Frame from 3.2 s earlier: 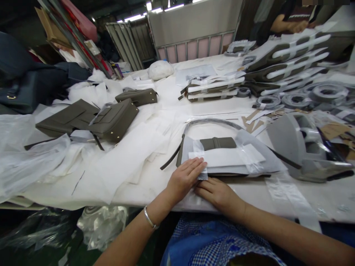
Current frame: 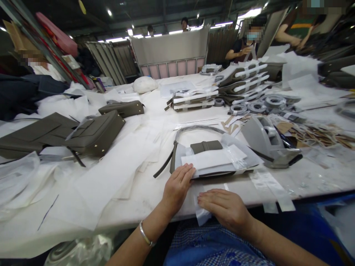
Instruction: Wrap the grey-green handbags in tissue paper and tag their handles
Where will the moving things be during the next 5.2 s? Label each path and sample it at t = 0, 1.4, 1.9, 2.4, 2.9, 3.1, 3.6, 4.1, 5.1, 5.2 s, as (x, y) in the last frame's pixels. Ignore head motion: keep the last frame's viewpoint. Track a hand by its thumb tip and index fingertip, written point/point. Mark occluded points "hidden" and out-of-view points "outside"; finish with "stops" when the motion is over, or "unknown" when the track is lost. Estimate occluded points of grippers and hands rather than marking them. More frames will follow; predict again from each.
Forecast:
small white tissue strip: (203, 207) (192, 166) (198, 165) (193, 168) stops
left hand: (191, 179)/(196, 169) (189, 180)/(193, 177) (188, 177)/(194, 174) (185, 178)/(195, 166) (185, 178)/(195, 166) (186, 178)/(195, 166) (186, 179)/(193, 165) (187, 181)/(192, 165) (188, 177)/(192, 169) (188, 178)/(192, 170)
right hand: (209, 206)/(199, 205) (191, 159)/(193, 160) (195, 154)/(194, 155) (280, 132)/(280, 137) (301, 129)/(296, 134) (314, 147)/(308, 152) (302, 174)/(297, 173) (230, 181)/(227, 183) (191, 168)/(190, 164) (190, 166)/(190, 161)

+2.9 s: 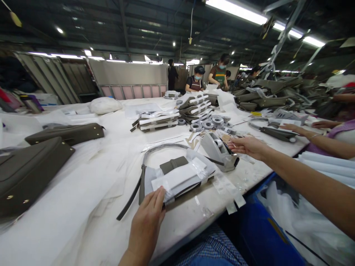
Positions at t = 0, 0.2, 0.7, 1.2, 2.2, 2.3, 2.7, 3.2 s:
left hand: (157, 205)/(166, 189) (158, 206)/(166, 189) (158, 206)/(163, 188) (159, 208)/(163, 188) (160, 203)/(163, 192) stops
right hand: (233, 141)/(231, 144) (241, 152)/(240, 156) (242, 173)/(239, 172) (196, 196)/(194, 198) (162, 191)/(161, 187) (161, 190)/(160, 184) (157, 181)/(158, 173) (158, 182)/(149, 166)

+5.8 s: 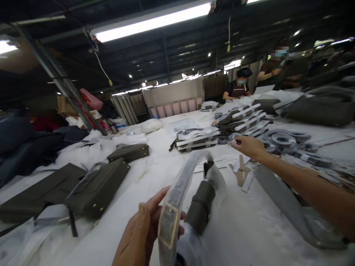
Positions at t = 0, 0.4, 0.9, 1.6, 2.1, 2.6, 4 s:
grey-green handbag wrapped in tissue: (200, 211) (200, 255) (207, 265) (213, 251) (207, 257) outside outside
coiled wrapped shoulder strap: (235, 140) (216, 186) (196, 189) (193, 195) (190, 207) (189, 208) (192, 208)
cream paper band: hidden hidden hidden (242, 175) (240, 175) (233, 167) (204, 206)
left hand: (143, 194)/(168, 188) (188, 191)/(189, 179) (195, 186)/(196, 181) (186, 194)/(186, 175) (183, 201)/(185, 184) (178, 201)/(185, 186) (198, 215)/(202, 193)
right hand: (231, 143)/(236, 146) (218, 187)/(213, 194) (200, 188)/(190, 183) (233, 160)/(236, 156) (231, 157)/(235, 154) (231, 160)/(234, 155) (206, 199)/(193, 201)

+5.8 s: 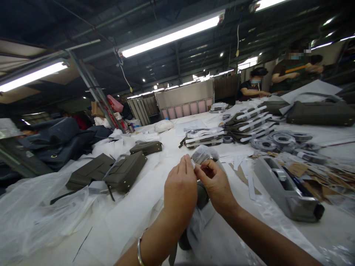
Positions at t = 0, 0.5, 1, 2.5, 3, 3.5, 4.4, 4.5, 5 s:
grey-green handbag wrapped in tissue: (199, 211) (197, 209) (201, 205) (200, 204) (198, 208) (199, 210) (199, 201) (198, 200) (200, 197)
coiled wrapped shoulder strap: (190, 173) (192, 173) (191, 173) (197, 173) (193, 171) (197, 169) (198, 174) (198, 172) (203, 174)
cream paper band: (196, 165) (197, 164) (195, 166) (202, 168) (200, 169) (205, 174) (203, 169) (202, 167) (207, 169)
left hand: (188, 170)/(187, 156) (196, 173)/(194, 157) (197, 169)/(192, 162) (203, 173)/(202, 164) (201, 175)/(200, 165) (205, 181)/(205, 169) (202, 175)/(200, 166) (201, 174)/(198, 163) (208, 174)/(194, 158)
right hand: (192, 168)/(200, 173) (200, 166)/(200, 169) (248, 167)/(245, 162) (229, 185)/(226, 185) (207, 173)/(207, 181) (212, 177)/(212, 165) (202, 171)/(200, 159) (203, 174)/(200, 155) (220, 182)/(211, 153)

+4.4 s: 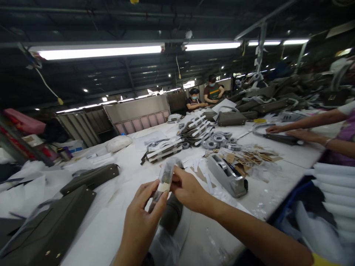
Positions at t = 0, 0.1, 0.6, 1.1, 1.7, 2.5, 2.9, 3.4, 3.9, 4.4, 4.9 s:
grey-green handbag wrapped in tissue: (169, 222) (169, 220) (172, 213) (174, 208) (172, 219) stops
coiled wrapped shoulder strap: (159, 195) (158, 192) (163, 194) (162, 189) (165, 188) stops
brown hang tag with string: hidden hidden hidden (207, 148) (197, 141) (206, 167) (215, 185) (222, 182) (215, 184) (210, 174) (210, 190)
left hand: (165, 193)/(162, 183) (164, 192)/(159, 180) (171, 190)/(154, 175) (155, 182)/(148, 173) (164, 162)/(165, 156) (204, 155)/(202, 156) (206, 159)/(207, 160) (222, 164)/(214, 157) (215, 157)/(212, 150) (210, 154)/(210, 150) (214, 156)/(213, 155)
right hand: (164, 188)/(160, 176) (164, 193)/(158, 171) (182, 194)/(170, 166) (205, 149)/(206, 147) (195, 133)/(196, 136) (208, 156)/(201, 153) (213, 161)/(206, 157) (220, 159)/(216, 159) (227, 163)/(217, 160) (217, 165)/(211, 162) (222, 165)/(218, 160)

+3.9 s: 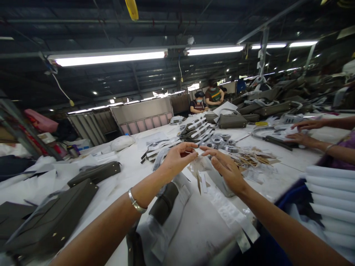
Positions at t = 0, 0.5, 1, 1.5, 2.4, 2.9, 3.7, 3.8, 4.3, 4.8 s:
brown hang tag with string: (199, 177) (196, 169) (195, 183) (189, 190) (201, 182) (205, 177) (200, 193) (197, 192) (199, 196) (184, 215)
left hand: (200, 153)/(199, 147) (195, 150)/(197, 147) (199, 152)/(200, 152) (200, 159)/(202, 157) (194, 166)/(201, 163) (201, 165)/(203, 164) (200, 159)/(199, 169) (199, 158)/(197, 168) (197, 157)/(196, 166) (140, 185)/(144, 188)
right hand: (210, 158)/(202, 156) (202, 161)/(199, 158) (209, 162)/(207, 157) (207, 166)/(205, 164) (206, 169)/(204, 166) (209, 182)/(202, 174) (203, 204)/(194, 190) (205, 194)/(201, 183) (193, 189)/(189, 187) (173, 203)/(174, 208)

